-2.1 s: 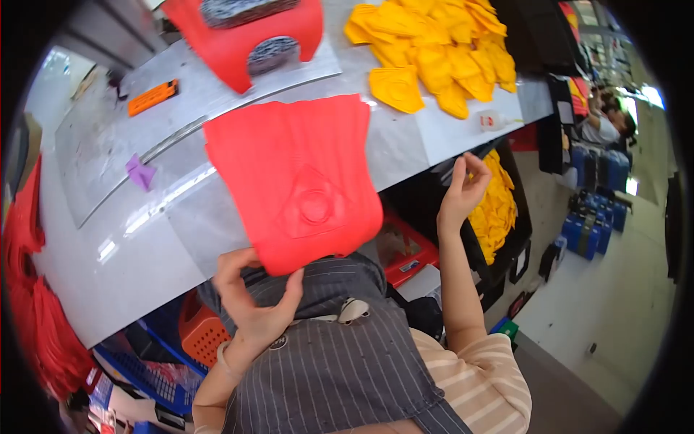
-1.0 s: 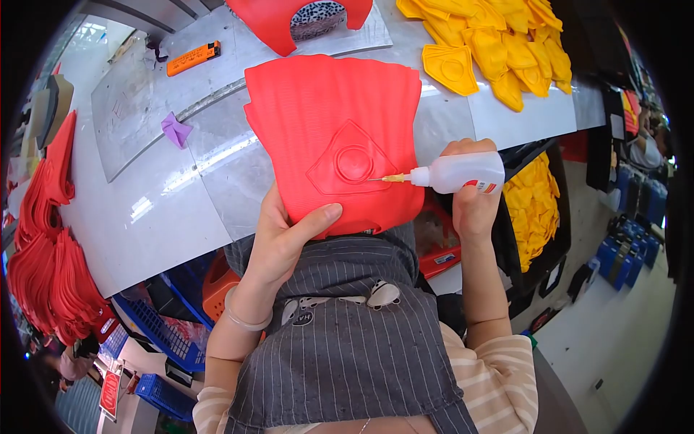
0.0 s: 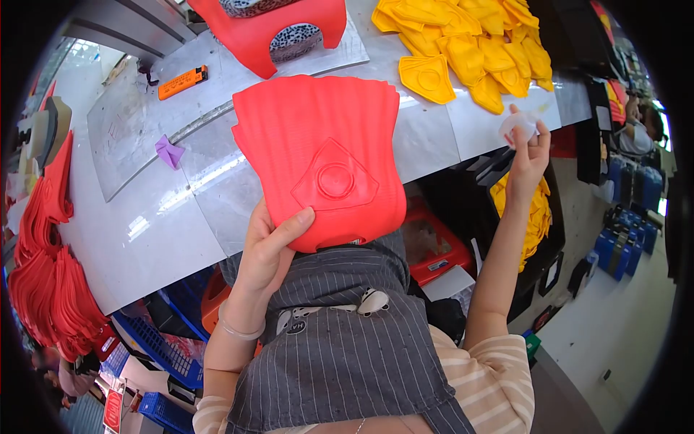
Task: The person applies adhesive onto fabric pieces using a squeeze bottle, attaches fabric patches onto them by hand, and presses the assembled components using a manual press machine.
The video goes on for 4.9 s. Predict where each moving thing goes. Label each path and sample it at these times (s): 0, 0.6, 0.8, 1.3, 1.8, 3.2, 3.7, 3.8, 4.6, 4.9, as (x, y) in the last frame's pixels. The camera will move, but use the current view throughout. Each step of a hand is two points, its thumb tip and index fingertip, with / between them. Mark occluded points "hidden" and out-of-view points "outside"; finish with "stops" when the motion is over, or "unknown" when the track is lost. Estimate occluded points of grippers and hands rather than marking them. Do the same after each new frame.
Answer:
red fabric shoe upper: (323, 161) (324, 171) (315, 177) (315, 183) (313, 171) (300, 170) (307, 163) (309, 165) (340, 173) (334, 178)
yellow fabric patch: hidden hidden hidden (451, 57) (463, 112) (353, 201) (347, 193) (345, 193) (351, 219) (347, 227)
left hand: (310, 211)/(307, 174) (300, 216)/(307, 182) (293, 221)/(302, 183) (303, 233)/(314, 190) (324, 242)/(325, 195) (331, 238)/(333, 213) (321, 210)/(331, 195) (317, 210)/(326, 190) (320, 234)/(320, 209) (324, 247)/(322, 224)
right hand: (518, 126)/(527, 120) (454, 106)/(476, 94) (407, 81)/(425, 59) (425, 78)/(440, 57) (482, 137)/(489, 108) (373, 216)/(384, 186) (365, 214)/(384, 186) (367, 216)/(395, 176) (374, 247)/(386, 194) (371, 243)/(383, 197)

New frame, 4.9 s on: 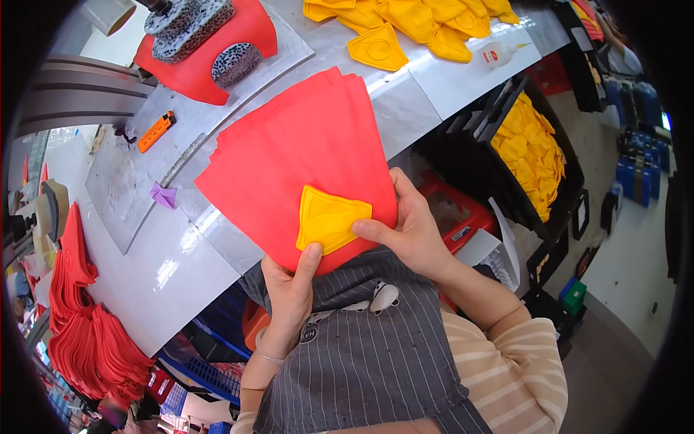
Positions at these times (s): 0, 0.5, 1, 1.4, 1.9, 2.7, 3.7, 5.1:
red fabric shoe upper: (304, 176) (312, 187) (297, 257) (314, 271) (298, 289) (352, 290) (211, 232) (176, 171)
red shoe upper with yellow patch: (208, 52) (208, 52) (208, 52) (208, 52) (208, 52) (208, 52) (208, 52) outside
yellow fabric patch: (330, 219) (338, 245) (326, 315) (346, 328) (333, 351) (367, 352) (222, 290) (176, 213)
left hand: (314, 244)/(307, 223) (323, 260)/(322, 231) (305, 312)/(294, 277) (329, 320)/(321, 286) (324, 335)/(313, 295) (354, 330)/(350, 290) (226, 293)/(210, 242) (167, 242)/(164, 198)
right hand: (355, 229)/(359, 180) (355, 252)/(356, 179) outside outside outside outside unknown

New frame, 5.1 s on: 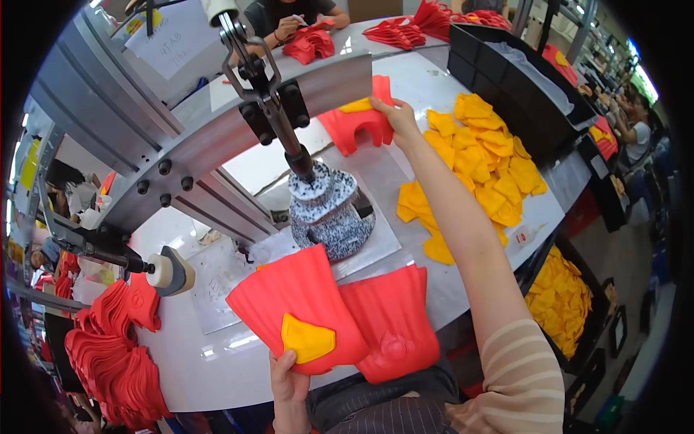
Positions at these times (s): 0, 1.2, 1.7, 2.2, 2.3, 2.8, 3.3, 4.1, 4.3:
red fabric shoe upper: (300, 309) (324, 219) (323, 226) (338, 254) stops
red fabric shoe upper: (388, 320) (388, 320) (388, 320) (388, 320) (388, 320) (388, 320) (379, 327) (374, 340) (377, 334)
red shoe upper with yellow patch: (356, 117) (348, 140) (348, 140) (348, 140) (348, 140) hidden hidden hidden hidden
glue squeeze bottle: (524, 235) (524, 235) (524, 235) (524, 235) (524, 235) (524, 235) (524, 235) (515, 255) (459, 305)
yellow fabric patch: (306, 339) (334, 219) (328, 227) (325, 231) (325, 231) hidden hidden hidden hidden
left hand: (291, 352)/(285, 322) (322, 219)/(303, 207) (324, 225)/(302, 214) (289, 249)/(265, 226) (283, 243)/(264, 205) (265, 249)/(292, 218) (393, 376)/(381, 353) (375, 378)/(340, 339) (374, 365)/(368, 344)
right hand: (372, 100)/(384, 100) (350, 227)/(365, 187) (351, 237)/(361, 195) (218, 124)/(222, 85) (255, 142)/(258, 106) (297, 228)/(302, 234) (466, 291)/(473, 288) (518, 257)/(517, 246) (478, 302)/(457, 297)

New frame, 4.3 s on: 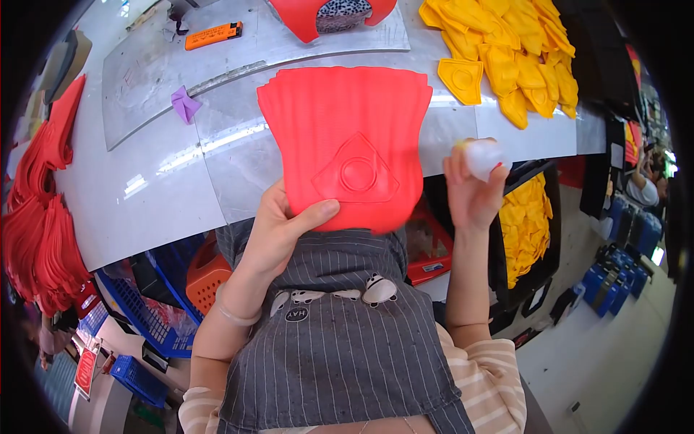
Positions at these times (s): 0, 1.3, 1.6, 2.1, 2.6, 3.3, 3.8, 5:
red fabric shoe upper: (349, 150) (354, 146) (355, 146) (351, 152) (347, 151) (350, 156) (339, 149) (371, 148)
glue squeeze bottle: (481, 158) (541, 148) (552, 144) stops
yellow fabric patch: (461, 79) (461, 79) (461, 79) (457, 73) (479, 101) (456, 158) (382, 191) (376, 199)
left hand: (330, 203)/(327, 166) (345, 214)/(338, 174) (346, 215)/(338, 167) (345, 211)/(336, 166) (345, 210)/(338, 169) (331, 216)/(341, 169) (353, 229)/(345, 185) (343, 212)/(340, 178)
right hand: (512, 169)/(477, 147) (534, 150)/(548, 141) (553, 145)/(566, 156) (435, 78)/(463, 61) (492, 117)/(503, 96) (476, 173)/(481, 133) (401, 211)/(414, 182) (391, 236)/(418, 164)

